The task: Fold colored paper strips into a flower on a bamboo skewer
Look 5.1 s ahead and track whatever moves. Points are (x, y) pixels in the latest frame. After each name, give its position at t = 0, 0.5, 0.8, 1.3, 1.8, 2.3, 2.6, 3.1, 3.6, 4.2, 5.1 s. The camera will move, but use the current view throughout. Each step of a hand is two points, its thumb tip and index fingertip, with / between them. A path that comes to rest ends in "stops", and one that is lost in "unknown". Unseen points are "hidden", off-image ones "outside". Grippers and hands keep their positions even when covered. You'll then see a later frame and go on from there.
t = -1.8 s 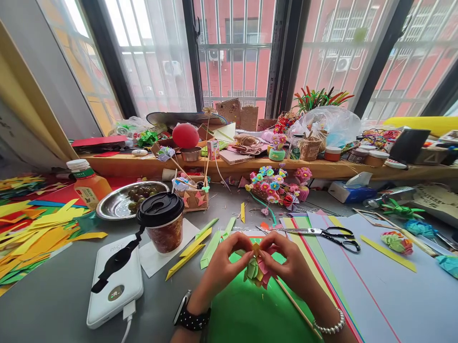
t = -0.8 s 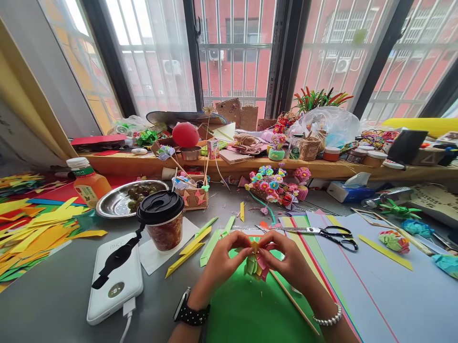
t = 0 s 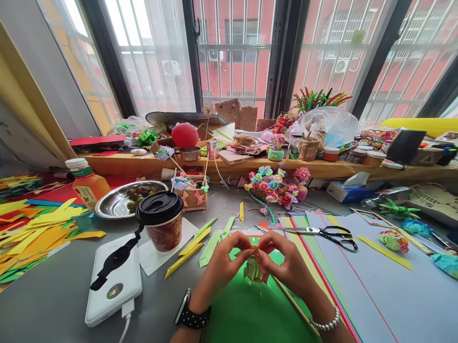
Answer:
left hand: (254, 248)/(252, 252) (253, 249)/(253, 252) (252, 249)/(253, 251) (251, 248)/(253, 249) (252, 250)/(253, 251) (253, 251)/(247, 243) (253, 251)/(251, 247) (253, 248)/(253, 249) (255, 250)/(252, 246) (254, 252)/(254, 249) (256, 255)/(255, 256)

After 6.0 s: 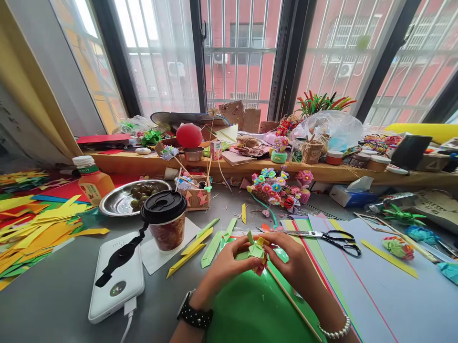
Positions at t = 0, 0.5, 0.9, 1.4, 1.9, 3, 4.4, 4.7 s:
left hand: (264, 261)/(265, 241) (263, 263)/(266, 250) (261, 265)/(267, 253) (260, 265)/(265, 255) (262, 266)/(266, 255) (263, 270)/(266, 251) (267, 266)/(267, 238) (264, 262)/(261, 231)
right hand: (268, 248)/(258, 239) (266, 248)/(260, 246) (266, 250)/(256, 243) (265, 251)/(257, 249) (264, 251)/(255, 247) (267, 249)/(258, 246) (269, 245)/(262, 243) (271, 241)/(264, 237)

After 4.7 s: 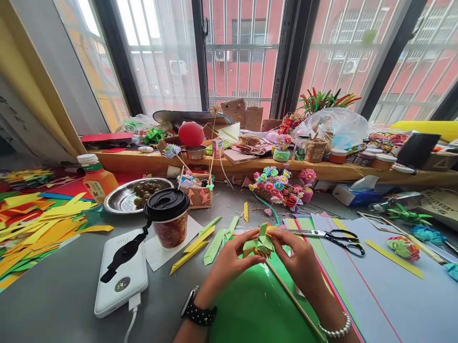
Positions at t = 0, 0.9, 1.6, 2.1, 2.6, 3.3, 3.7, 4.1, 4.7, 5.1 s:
multicolored folded paper flower: (260, 244) (255, 260) (254, 256) (257, 253) (257, 253) (254, 253) (254, 252) (243, 239) (242, 227) (250, 230)
bamboo skewer: (291, 296) (291, 296) (291, 296) (291, 296) (291, 296) (291, 296) (291, 296) (291, 296) (285, 260) (280, 231)
left hand: (266, 260)/(263, 229) (249, 234)/(255, 237) (255, 241)/(252, 244) (257, 244)/(254, 244) (256, 243)/(255, 243) (253, 242)/(253, 242) (254, 242)/(251, 243) (236, 228)/(237, 228) (235, 226)/(232, 224) (247, 240)/(249, 241)
right hand: (273, 239)/(266, 235) (266, 250)/(257, 251) (265, 250)/(258, 250) (269, 248)/(262, 245) (269, 246)/(262, 247) (266, 249)/(260, 250) (265, 249)/(259, 250) (273, 240)/(276, 246) (279, 248)/(277, 253) (280, 232)/(279, 238)

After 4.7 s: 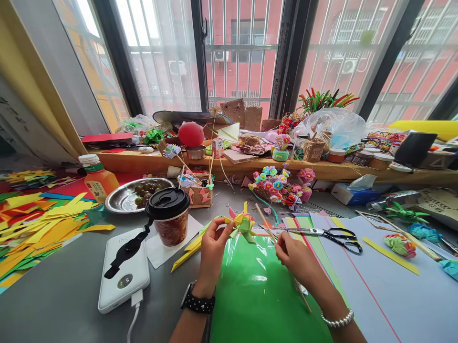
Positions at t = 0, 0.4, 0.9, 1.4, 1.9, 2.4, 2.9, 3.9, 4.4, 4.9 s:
multicolored folded paper flower: (242, 225) (249, 228) (259, 233) (268, 232) (260, 240) (257, 242) (261, 244) (256, 244) (256, 238) (254, 233)
bamboo skewer: (283, 257) (278, 228) (271, 235) (279, 242) (273, 250) (270, 252) (269, 251) (268, 254) (268, 250) (267, 246)
left hand: (235, 224)/(231, 222) (246, 238)/(249, 239) (253, 246)/(258, 247) (258, 246)/(259, 234) (256, 250)/(262, 250) (255, 248)/(258, 250) (258, 249)/(261, 251) (255, 248)/(254, 253) (253, 244)/(257, 248) (251, 243)/(257, 245)
right hand: (278, 246)/(276, 251) (279, 229)/(278, 235) (269, 235)/(267, 234) (271, 236)/(269, 240) (264, 248)/(262, 254) (263, 248)/(262, 253) (263, 248)/(262, 254) (260, 250)/(258, 255) (261, 247)/(258, 252) (260, 244)/(257, 248)

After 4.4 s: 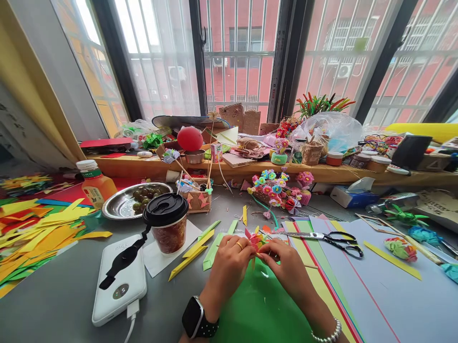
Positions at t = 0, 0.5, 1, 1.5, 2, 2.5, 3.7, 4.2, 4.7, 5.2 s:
multicolored folded paper flower: (255, 243) (254, 239) (259, 239) (247, 249) stops
bamboo skewer: (268, 256) (267, 252) (267, 248) (253, 259) (253, 254) (252, 253) (256, 259) stops
left hand: (253, 249)/(256, 253) (251, 248)/(257, 251) (204, 226)/(209, 217) (248, 236)/(254, 241) (245, 235)/(250, 243) (243, 237)/(247, 244) (251, 239)/(253, 243) unknown
right hand: (261, 252)/(257, 258) (260, 249)/(257, 254) (265, 245)/(264, 251) (258, 256)/(255, 262) (258, 253)/(254, 256) (255, 254)/(254, 256) (256, 260)/(259, 263) stops

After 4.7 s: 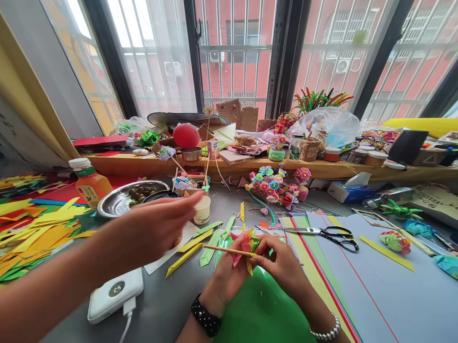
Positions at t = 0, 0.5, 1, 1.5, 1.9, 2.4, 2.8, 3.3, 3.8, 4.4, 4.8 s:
multicolored folded paper flower: (245, 247) (245, 246) (242, 242) (245, 245) (246, 244) (256, 232) (264, 228) (256, 239) (255, 243) stops
bamboo skewer: (252, 254) (252, 254) (275, 239) (263, 257) (266, 255) (278, 233) (285, 233) (285, 238) (264, 270) (263, 280) (260, 278)
right hand: (251, 256)/(257, 260) (252, 255)/(259, 258) (256, 250)/(259, 245) (257, 251)/(254, 258) (257, 250)/(256, 257) (267, 239)/(267, 244) (272, 232)/(274, 241) (265, 238)/(269, 238) (262, 244)/(255, 236) (259, 244)/(254, 239) (259, 244)/(258, 241)

